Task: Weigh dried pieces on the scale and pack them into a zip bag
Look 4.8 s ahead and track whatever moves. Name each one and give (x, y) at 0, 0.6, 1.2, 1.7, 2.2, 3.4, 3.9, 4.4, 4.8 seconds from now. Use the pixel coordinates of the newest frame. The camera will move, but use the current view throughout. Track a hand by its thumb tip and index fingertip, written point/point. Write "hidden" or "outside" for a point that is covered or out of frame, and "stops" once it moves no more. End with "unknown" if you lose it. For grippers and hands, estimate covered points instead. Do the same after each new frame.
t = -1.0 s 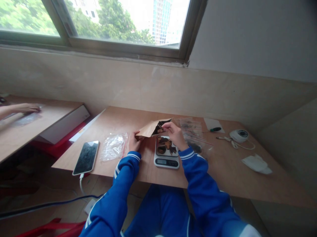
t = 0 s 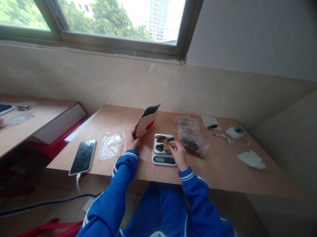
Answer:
clear zip bag with red seal: hidden hidden hidden hidden hidden (163, 138) (166, 148) (148, 144) (147, 147)
small tan dried piece: (171, 143) (179, 141) (193, 154) (189, 156) (194, 164) stops
left hand: (141, 135)/(137, 132) (141, 135)/(137, 132) (141, 135)/(137, 131) (141, 135)/(136, 132) (137, 135)/(131, 130) (162, 158)/(162, 145) (154, 152)/(155, 146) (143, 145)/(141, 143) (143, 145)/(142, 148)
right hand: (170, 145)/(169, 144) (178, 145)/(179, 144) (196, 155)/(196, 155) (185, 156)/(186, 157) (191, 163)/(191, 161) (166, 152)/(159, 146) (169, 152)/(166, 153) (161, 149)/(165, 135) (166, 144)/(164, 138)

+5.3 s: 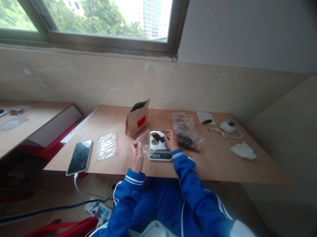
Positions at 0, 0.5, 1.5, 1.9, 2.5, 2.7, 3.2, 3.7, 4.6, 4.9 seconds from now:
clear zip bag with red seal: (146, 143) (148, 144) (140, 144) (140, 144) (140, 144) (142, 145) (142, 145) (142, 147) (140, 148) (140, 148)
bunch of tan dried slices: (165, 133) (167, 126) (143, 140) (143, 142) (143, 144) (145, 145) (145, 146) (144, 147) hidden hidden
bunch of dark dried pieces: (158, 138) (158, 138) (158, 138) (157, 139) (159, 138) (161, 138) (162, 137) (163, 138) (139, 147) (139, 148)
right hand: (165, 134)/(165, 133) (167, 128)/(167, 126) (147, 137)/(143, 136) (154, 141)/(162, 134) (162, 140)/(160, 138) (164, 138)/(162, 136) (165, 138)/(163, 135) (165, 139)/(163, 134) (147, 142)/(144, 142) (160, 142)/(159, 138)

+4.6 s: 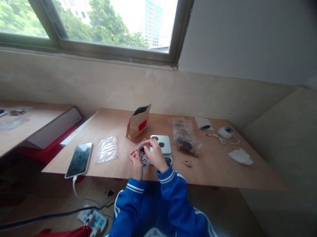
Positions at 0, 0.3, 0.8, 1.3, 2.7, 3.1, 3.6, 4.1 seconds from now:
clear zip bag with red seal: (141, 151) (141, 151) (141, 152) (139, 154) (156, 152) (155, 154) (157, 155) (162, 154)
bunch of dark dried pieces: (144, 149) (144, 149) (144, 150) (141, 152) (158, 152) (154, 157) (156, 158) (161, 156)
right hand: (148, 146)/(145, 145) (160, 146)/(160, 141) (162, 141)/(161, 143) (156, 139)/(156, 135) (173, 141)/(173, 142) (169, 146)/(168, 145) (178, 147)/(173, 147) (185, 150)/(181, 151)

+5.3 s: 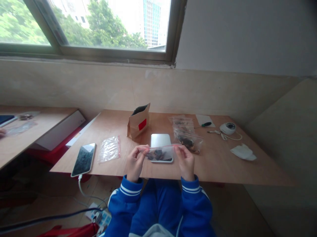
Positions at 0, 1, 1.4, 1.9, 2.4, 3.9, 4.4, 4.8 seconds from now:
clear zip bag with red seal: (160, 153) (161, 156) (160, 156) (160, 157) (160, 158) (158, 160) stops
bunch of dark dried pieces: (158, 155) (159, 158) (157, 158) (158, 158) (159, 159) (157, 162) stops
left hand: (148, 149)/(148, 150) (152, 152)/(152, 151) (149, 152)/(150, 151) (152, 154)/(153, 152) (154, 155)/(154, 156) (154, 158)/(154, 155) (155, 159)/(155, 159) (156, 159)/(155, 159)
right hand: (175, 147)/(174, 148) (171, 150)/(168, 150) (171, 150)/(169, 151) (170, 151)/(166, 148) (167, 153)/(165, 154) (166, 156)/(162, 156) (165, 156)/(164, 158) (164, 157)/(160, 155)

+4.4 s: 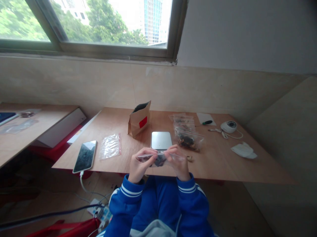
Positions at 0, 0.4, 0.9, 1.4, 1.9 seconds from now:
left hand: (156, 156)/(156, 156) (156, 156)/(156, 156) (158, 156)/(158, 156) (159, 154)/(159, 154) (155, 150)/(161, 151)
right hand: (165, 153)/(165, 155) (165, 154)/(161, 152) (164, 153)/(163, 155) (162, 152)/(161, 153) (173, 148)/(171, 147)

